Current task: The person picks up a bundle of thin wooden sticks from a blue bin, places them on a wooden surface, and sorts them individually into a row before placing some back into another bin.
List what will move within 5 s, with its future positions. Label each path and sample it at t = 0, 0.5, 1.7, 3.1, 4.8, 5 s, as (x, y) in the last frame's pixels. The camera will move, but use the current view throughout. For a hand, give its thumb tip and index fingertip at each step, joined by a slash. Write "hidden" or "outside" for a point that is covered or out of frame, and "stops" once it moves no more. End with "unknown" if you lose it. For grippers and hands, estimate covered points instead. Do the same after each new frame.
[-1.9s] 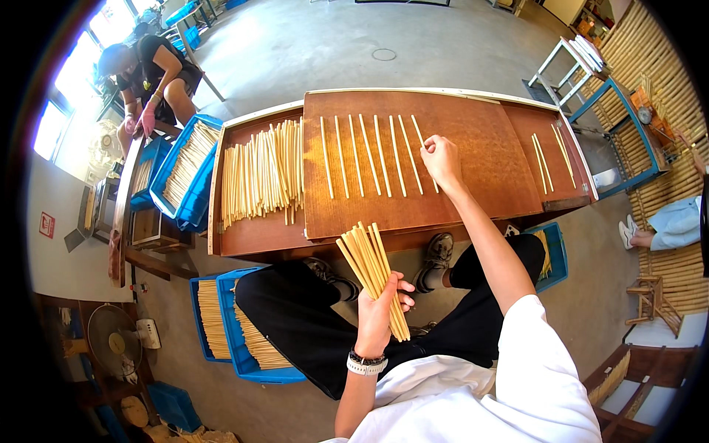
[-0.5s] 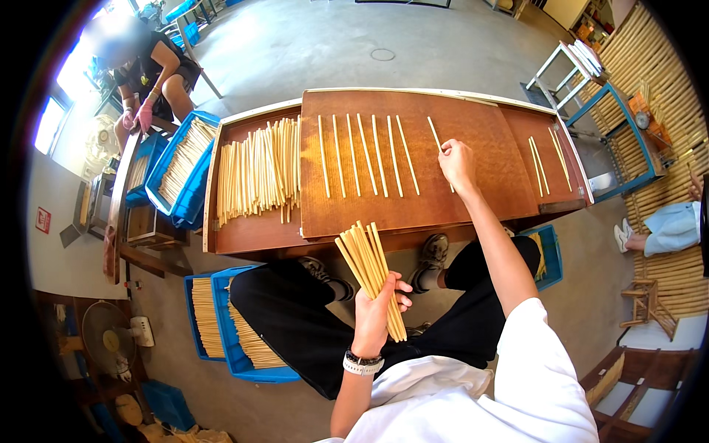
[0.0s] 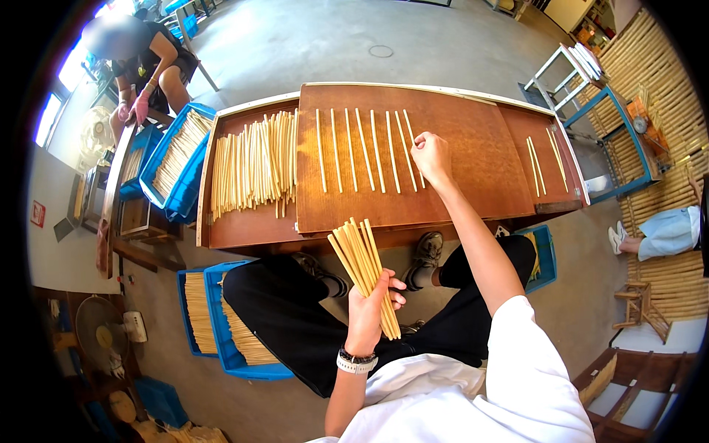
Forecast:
thin wooden stick: (415, 148) (417, 148) (430, 148) (469, 152) (424, 147) (424, 147)
right hand: (415, 146)/(417, 145) (416, 145)/(419, 144) (427, 143)/(432, 145) (469, 151)/(472, 149) (421, 148)/(425, 145) (422, 147)/(425, 146)

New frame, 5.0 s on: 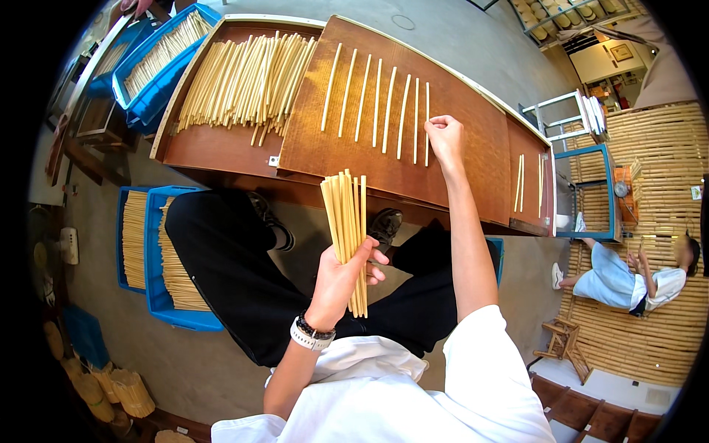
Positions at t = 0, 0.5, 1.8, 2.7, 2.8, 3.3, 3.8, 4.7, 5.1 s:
bundle of thin wooden sticks: (350, 240) (350, 242) (350, 242) (335, 242) (335, 243) (349, 240) (360, 242) (349, 236) (345, 234)
thin wooden stick: (428, 124) (455, 137) (440, 126) (438, 126) (438, 126) (438, 126) (438, 126) (438, 126) hidden
right hand: (428, 123)/(432, 123) (483, 135)/(477, 137) (441, 119)/(442, 118) (448, 115)/(446, 121) (459, 119)/(457, 125) (515, 150)/(508, 155) (509, 164)/(507, 164) (431, 158)/(427, 157) (371, 217)/(367, 221)

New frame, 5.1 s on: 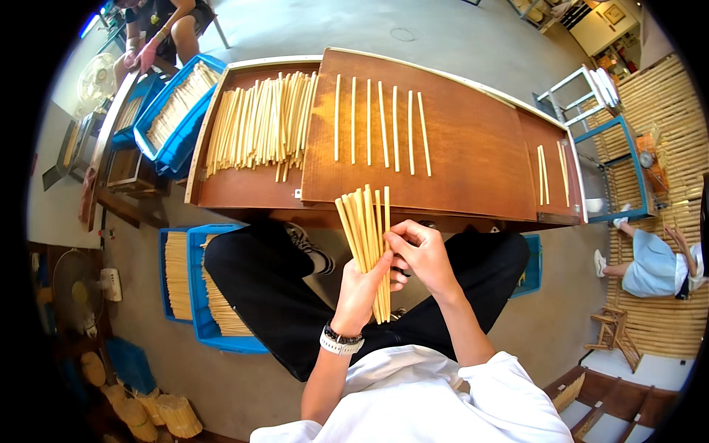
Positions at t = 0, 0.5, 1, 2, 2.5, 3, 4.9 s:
bundle of thin wooden sticks: (370, 253) (360, 257) (353, 256) (359, 256) (363, 257) (363, 257) (360, 264)
thin wooden stick: (388, 238) (448, 137) (445, 135) (457, 136) (461, 136) (452, 134) (430, 137)
left hand: (388, 252)/(397, 252) (379, 256)/(388, 259) (370, 255)/(381, 256) (377, 255)/(387, 258) (382, 256)/(391, 259) (382, 257)/(391, 259) (384, 266)/(390, 266)
right hand: (392, 233)/(389, 238) (444, 120)/(445, 125) (439, 116)/(444, 118) (451, 123)/(457, 124) (455, 128)/(460, 128) (448, 123)/(453, 126) (432, 132)/(435, 131)

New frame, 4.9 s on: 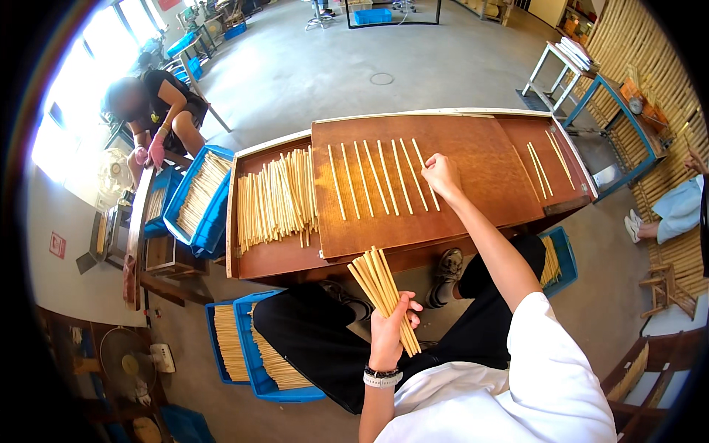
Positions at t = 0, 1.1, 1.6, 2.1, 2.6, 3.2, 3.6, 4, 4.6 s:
bundle of thin wooden sticks: (385, 299) (390, 299) (382, 302) (369, 307) (351, 314) (338, 312) (324, 317) (322, 316) (373, 301)
thin wooden stick: (427, 174) (464, 169) (418, 172) hidden hidden hidden hidden hidden hidden
small batch of wooden sticks: (377, 177) (377, 177) (377, 177) (361, 177) (366, 168) (329, 156) (312, 183) (310, 181) hidden
left hand: (405, 297)/(412, 296) (408, 295)/(415, 293) (399, 299)/(408, 297) (384, 304)/(393, 301) (362, 309)/(373, 306) (348, 307)/(360, 304) (336, 310)/(346, 308) (336, 310)/(346, 306) (388, 303)/(398, 302)
right hand: (427, 168)/(430, 167) (463, 167)/(465, 161) (402, 166)/(420, 162) (342, 179)/(381, 151) (363, 166)/(377, 145) (333, 147)/(334, 152) (310, 168)/(319, 155) (312, 178)/(316, 158) (386, 295)/(382, 293)

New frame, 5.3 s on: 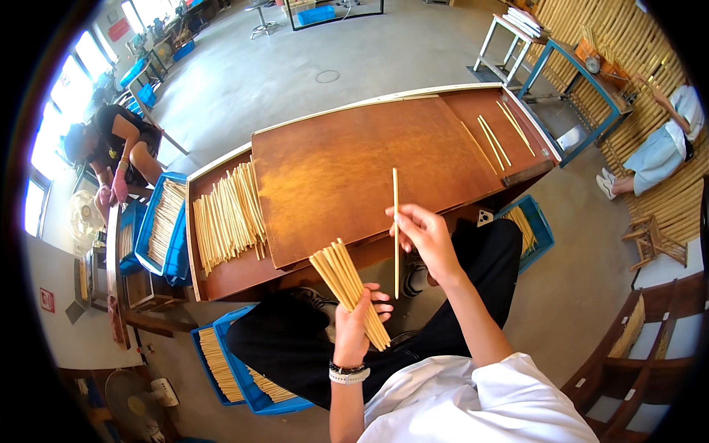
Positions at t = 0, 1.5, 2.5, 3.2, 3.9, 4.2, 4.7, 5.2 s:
bundle of thin wooden sticks: (350, 293) (250, 256) (258, 253) (255, 258) (257, 257) (260, 256) stops
thin wooden stick: (397, 231) (295, 182) (264, 192) stops
thin wooden stick: hidden hidden (242, 249) (297, 180) (259, 194) stops
thin wooden stick: hidden hidden hidden hidden hidden (256, 250) (263, 236) (316, 170)
left hand: (366, 291)/(376, 287) (256, 247)/(268, 240) (263, 246)/(274, 235) (259, 249)/(272, 245) (262, 249)/(275, 245) (264, 250)/(278, 244) (267, 248)/(282, 244) (271, 249)/(285, 247)
right hand: (400, 216)/(389, 214) (285, 167)/(289, 166) (258, 234)/(264, 238) (298, 165)/(304, 163) (274, 204)/(278, 206) (259, 240)/(265, 245) (267, 229)/(272, 229) (308, 160)/(312, 157)

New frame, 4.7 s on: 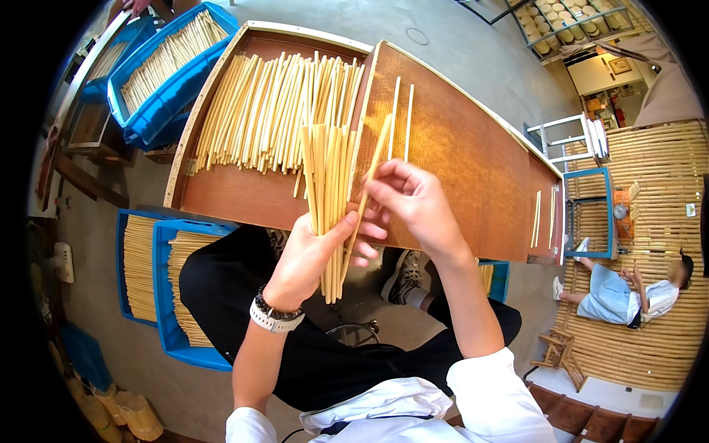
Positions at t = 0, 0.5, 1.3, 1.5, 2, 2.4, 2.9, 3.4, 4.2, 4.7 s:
thin wooden stick: (367, 193) (424, 139) stops
thin wooden stick: hidden hidden hidden hidden (348, 207) (438, 153) stops
thin wooden stick: hidden hidden hidden hidden hidden hidden hidden hidden (360, 199) (458, 151)
right hand: (370, 182)/(369, 184) (423, 122)/(425, 121) (426, 124)/(432, 124) (429, 126)/(435, 126) (350, 193)/(349, 197) (451, 123)/(438, 125) (439, 125)/(441, 125) (440, 126)/(443, 126) (365, 187)/(361, 191) (461, 134)/(455, 134)

